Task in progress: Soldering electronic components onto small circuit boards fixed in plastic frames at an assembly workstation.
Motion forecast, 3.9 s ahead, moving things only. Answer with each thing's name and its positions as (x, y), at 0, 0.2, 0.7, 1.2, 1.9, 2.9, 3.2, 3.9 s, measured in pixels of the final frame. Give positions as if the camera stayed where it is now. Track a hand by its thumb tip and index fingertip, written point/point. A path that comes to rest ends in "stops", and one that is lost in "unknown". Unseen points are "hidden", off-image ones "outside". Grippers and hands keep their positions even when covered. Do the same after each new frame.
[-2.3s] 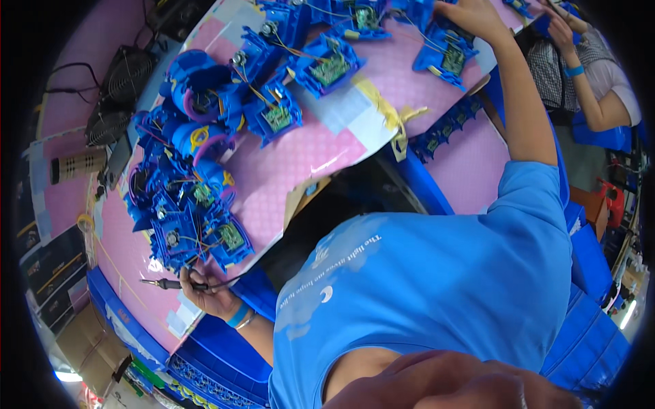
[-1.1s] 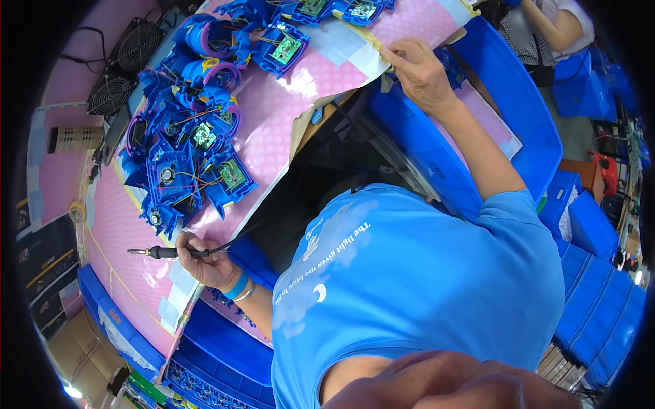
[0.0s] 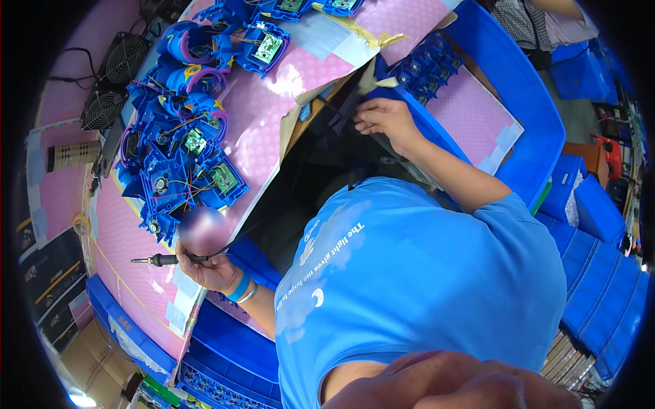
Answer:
black soldering iron: (168, 260) (168, 259) (167, 259) (168, 258) (166, 263) (205, 177) (226, 139) (239, 116)
blue plastic speaker and circuit board assembly: (193, 182) (193, 182) (193, 182) (193, 182) (193, 182) (193, 182) (192, 180) (173, 176)
left hand: (175, 256)/(179, 239) (175, 255)/(178, 238) (173, 254)/(177, 235) (176, 254)/(179, 237) (171, 261)/(174, 241) (244, 228)/(224, 218) (234, 207)/(215, 180) (196, 204)/(188, 199)
right hand: (362, 111)/(357, 111) (391, 77)/(387, 66) (366, 150)/(369, 138) (376, 115)/(368, 110) (390, 81)/(371, 57) (234, 204)/(206, 203) (240, 164)/(225, 160) (257, 145)/(237, 139)

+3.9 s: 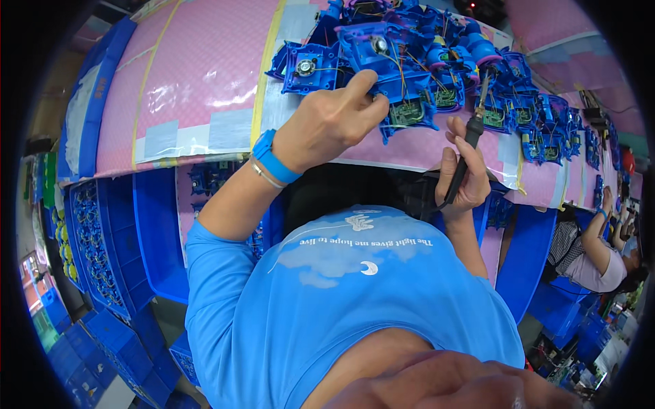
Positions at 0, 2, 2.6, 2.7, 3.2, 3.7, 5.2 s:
black soldering iron: (473, 133) (322, 101) (326, 100) (327, 100) (323, 105) (325, 110) (312, 117)
blue plastic speaker and circuit board assembly: (391, 78) (280, 112) stops
thin solder wire: hidden hidden (272, 138) (248, 131) (224, 128) (247, 116) (250, 117)
left hand: (364, 108)/(375, 100) (263, 138)/(264, 122) (266, 149)/(264, 123) (263, 155)/(263, 135) (238, 126)/(232, 110) (247, 124)/(245, 126) (249, 123)/(245, 126)
right hand: (448, 150)/(458, 138) (312, 161)/(313, 114) (319, 164)/(319, 117) (323, 152)/(318, 113) (343, 132)/(333, 106) (347, 131)/(342, 109) (342, 141)/(336, 118)

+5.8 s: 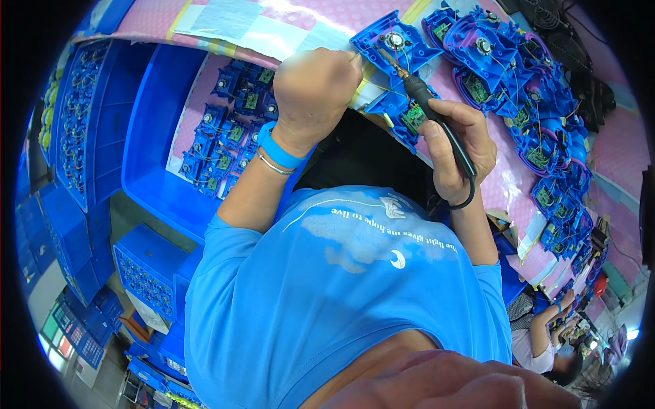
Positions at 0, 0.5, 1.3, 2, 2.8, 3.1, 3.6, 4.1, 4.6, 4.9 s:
black soldering iron: (420, 94) (417, 94) (438, 97) (426, 91) (437, 95) (445, 99) (443, 97) (437, 93) (448, 97) (455, 97)
thin solder wire: (359, 55) (364, 62) (371, 74) (370, 73) (371, 71) (367, 97) (386, 89) (387, 77) stops
left hand: (356, 62)/(349, 65) (336, 47)/(333, 43) (360, 69)/(369, 59) (360, 69)/(365, 60) (360, 68)/(368, 58) (363, 88)/(376, 80) (376, 76)/(385, 68) (376, 71)/(389, 59) stops
right hand: (427, 123)/(434, 104) (425, 127)/(432, 103) (454, 132)/(457, 109) (437, 123)/(439, 98) (449, 130)/(455, 108) (458, 133)/(466, 112) (457, 129)/(463, 110) (452, 123)/(456, 104) (462, 131)/(469, 109) (466, 132)/(470, 108)

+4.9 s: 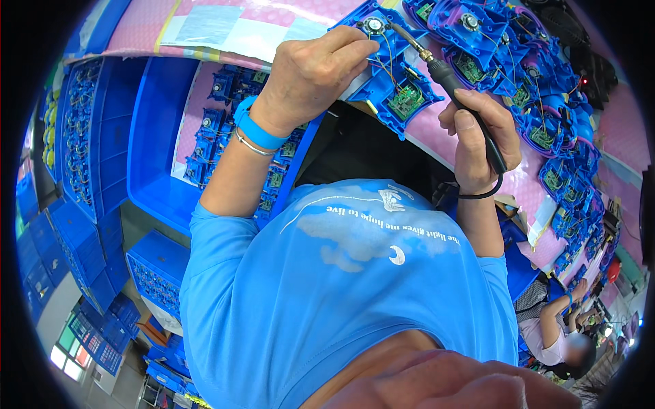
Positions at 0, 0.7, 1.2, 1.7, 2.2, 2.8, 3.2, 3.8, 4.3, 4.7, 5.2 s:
black soldering iron: (445, 78) (527, 103) (516, 69) (506, 89) (483, 101) (455, 120) (447, 115) (443, 112) (441, 108) (436, 104) (434, 104)
blue plastic speaker and circuit board assembly: (388, 63) (347, 27) (231, 1) stops
blue plastic speaker and circuit board assembly: (469, 42) (469, 42) (471, 43) (442, 88) (413, 87) stops
thin solder wire: (374, 61) hidden hidden hidden (383, 97) (378, 65) (381, 68) (378, 68) (368, 62) (371, 62) (375, 76)
left hand: (365, 61)/(376, 47) (300, 25)/(331, 17) (427, 46)/(454, 45) (390, 80)/(405, 79) (379, 84)/(397, 68) (372, 72)/(380, 43) (371, 77)/(379, 49) (369, 76)/(378, 48) (357, 72)/(362, 42) (359, 72)/(364, 43) (345, 79)/(345, 48)
right hand: (460, 114)/(463, 89) (523, 132)/(532, 113) (466, 85)/(504, 66) (475, 120)/(499, 93) (440, 122)/(468, 106) (457, 162)/(457, 135) (456, 154)/(451, 128) (454, 148)/(449, 125) (454, 143)/(448, 119) (450, 138)/(442, 114) (446, 139)/(439, 116)

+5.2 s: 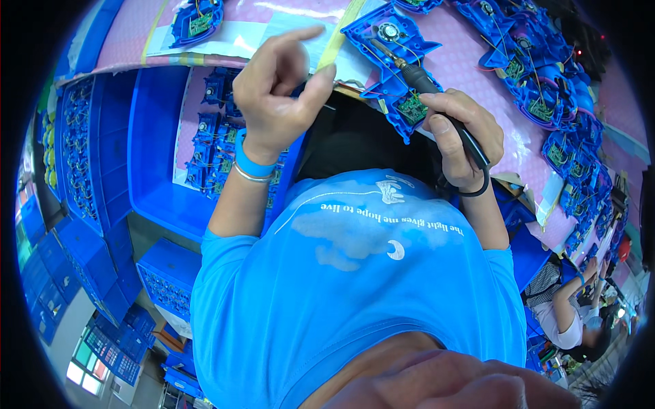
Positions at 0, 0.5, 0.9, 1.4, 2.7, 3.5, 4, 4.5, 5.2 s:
black soldering iron: (421, 82) (429, 82) (424, 79) (426, 78) (440, 83) (448, 85) (478, 87) (525, 108) (520, 81)
blue plastic speaker and circuit board assembly: (200, 14) (200, 14) (200, 14) (200, 14) (200, 14) (200, 14) (200, 14) (302, 28) outside
blue plastic speaker and circuit board assembly: (397, 70) (397, 70) (397, 70) (397, 70) (397, 70) (397, 70) (399, 69) outside outside
blue plastic speaker and circuit board assembly: (417, 3) (417, 3) (417, 3) (417, 3) (417, 3) (417, 3) (417, 3) (417, 3) outside
thin solder wire: (357, 61) (363, 74) (370, 71) (369, 70) (385, 82) (385, 75) (351, 87) hidden hidden
left hand: (327, 67)/(322, 36) (349, 79)/(361, 67) (356, 60)/(361, 49) (352, 60)/(362, 48) (371, 66)/(381, 56) (372, 63)/(379, 54) (359, 104)/(369, 80) (262, 20)/(285, 16) outside
right hand: (437, 117)/(427, 94) (445, 118)/(438, 99) (443, 114)/(433, 88) (445, 115)/(436, 89) (459, 121)/(452, 95) (464, 128)/(461, 99) (492, 132)/(490, 103) (536, 150)/(536, 121) (525, 118)/(525, 95)

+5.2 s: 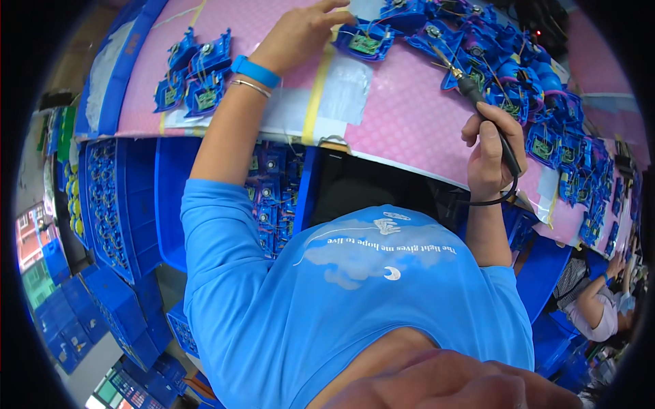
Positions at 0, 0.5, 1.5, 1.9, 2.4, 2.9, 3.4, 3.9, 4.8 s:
black soldering iron: (473, 93) (493, 97) (428, 100) (409, 120) (401, 119) (394, 118) (396, 116) (395, 116) (383, 113)
blue plastic speaker and circuit board assembly: (374, 31) (394, 41) (368, 108) stops
thin solder wire: hidden (385, 45) (349, 77) (336, 91) (336, 93) (337, 92) (330, 95) (328, 95) (303, 101)
left hand: (325, 32)/(351, 21) (366, 44)/(379, 39) (333, 107)/(336, 88) (329, 97)/(330, 78) (325, 103)/(323, 76) (328, 103)/(322, 74) (324, 103)/(315, 72) (322, 104)/(312, 73) (316, 94)/(301, 66)
right hand: (486, 125)/(481, 104) (502, 132)/(501, 108) (420, 134)/(419, 118) (422, 154)/(417, 134) unknown

